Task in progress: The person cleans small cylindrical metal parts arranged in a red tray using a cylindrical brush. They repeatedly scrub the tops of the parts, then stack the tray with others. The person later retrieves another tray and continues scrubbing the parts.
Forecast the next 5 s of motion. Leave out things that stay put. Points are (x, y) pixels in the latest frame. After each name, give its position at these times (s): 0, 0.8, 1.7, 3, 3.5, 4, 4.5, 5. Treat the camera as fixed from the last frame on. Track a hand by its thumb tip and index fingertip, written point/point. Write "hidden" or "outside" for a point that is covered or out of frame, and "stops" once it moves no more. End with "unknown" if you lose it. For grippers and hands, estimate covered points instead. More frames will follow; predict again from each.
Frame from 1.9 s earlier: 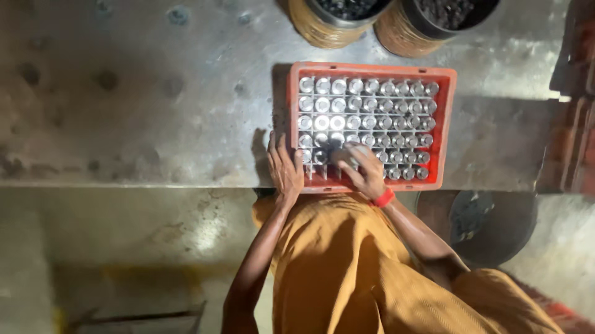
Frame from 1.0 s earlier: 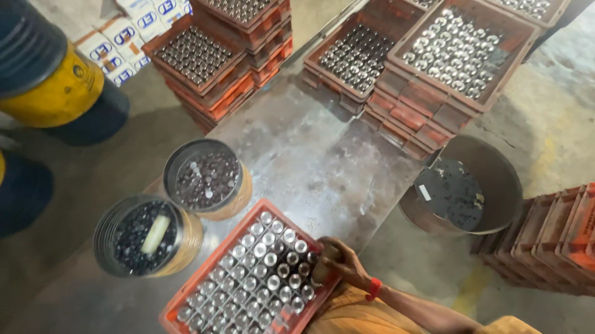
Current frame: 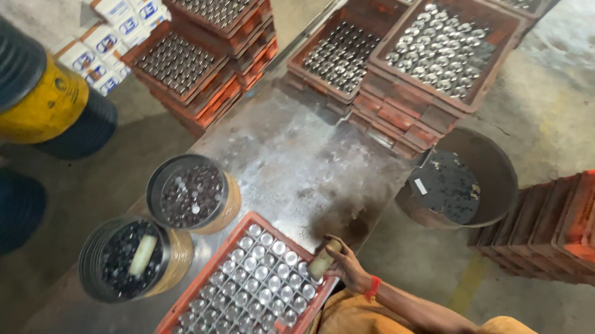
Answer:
red tray of metal cylinders: (249, 288) (269, 290) (271, 284) (268, 287) (274, 298) (252, 302) (249, 305) (244, 307)
cream cylindrical tool: (324, 260) (280, 264) (296, 282) (227, 313) (181, 191) (195, 203) stops
left hand: (188, 306)/(198, 320) (218, 331)/outside (225, 320)/(232, 328) (221, 325)/(221, 332) outside outside outside outside
right hand: (329, 247)/(326, 235) (283, 269)/(278, 248) (299, 294)/(294, 279) (235, 327)/(219, 313) (182, 203)/(177, 180) (272, 229)/(280, 208) (278, 243)/(284, 233) (279, 261)/(290, 241)

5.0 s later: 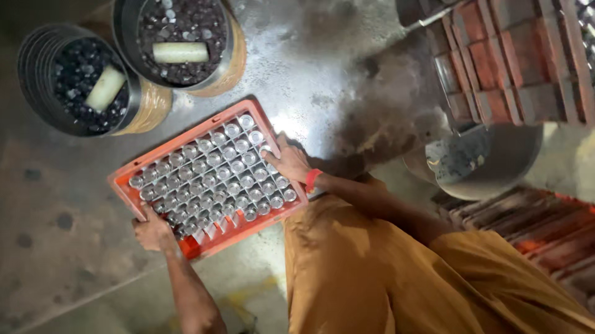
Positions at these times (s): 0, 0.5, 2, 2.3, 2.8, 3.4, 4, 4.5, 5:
red tray of metal cylinders: (210, 178) (209, 189) outside outside outside outside hidden hidden hidden
left hand: (141, 196)/(137, 217) (145, 203)/(158, 204) (341, 49)/(321, 54) outside outside (280, 182)/(294, 165) (325, 269)/(330, 266) (310, 272)/(312, 264) (295, 287)/(300, 282)
right hand: (259, 152)/(279, 135) (275, 176)/(273, 147) outside outside outside (418, 174)/(401, 162) (342, 251)/(325, 236) (308, 219)/(294, 208) (236, 207)/(222, 188)

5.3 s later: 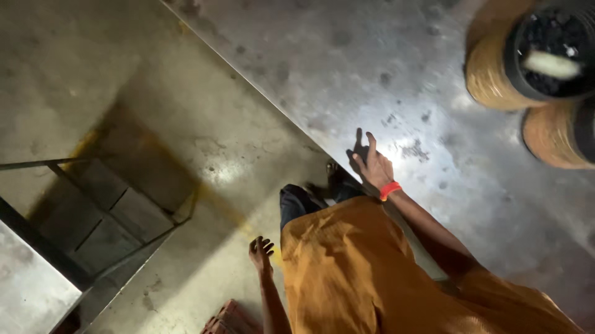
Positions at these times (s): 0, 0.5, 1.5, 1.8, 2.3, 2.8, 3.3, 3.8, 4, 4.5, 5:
red tray of metal cylinders: hidden hidden outside outside outside outside outside (229, 9) (237, 49) (279, 113) (321, 134)
left hand: (258, 228)/(261, 226) (214, 196)/(217, 198) outside outside outside outside outside outside outside (237, 42)/(228, 47) (278, 74)/(270, 83)
right hand: (353, 154)/(367, 132) (306, 99)/(326, 76) (274, 45)/(286, 51) outside outside outside outside (260, 62)/(250, 65) (269, 105)/(270, 118) (285, 180)/(277, 181) (357, 202)/(358, 204)

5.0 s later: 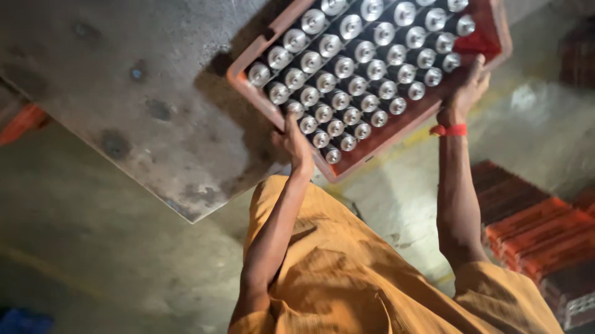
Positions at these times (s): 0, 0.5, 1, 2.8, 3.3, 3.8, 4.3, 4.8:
red tray of metal cylinders: (367, 70) (424, 14) outside outside outside outside stops
handful of small black caps: hidden hidden hidden hidden hidden hidden (457, 3) (435, 29)
left hand: (290, 109)/(287, 116) (341, 67)/(330, 69) (390, 28)/(374, 45) outside outside outside (432, 5)/outside (409, 24)/(423, 15)
right hand: (488, 51)/(479, 46) (551, 9)/(540, 6) outside unknown

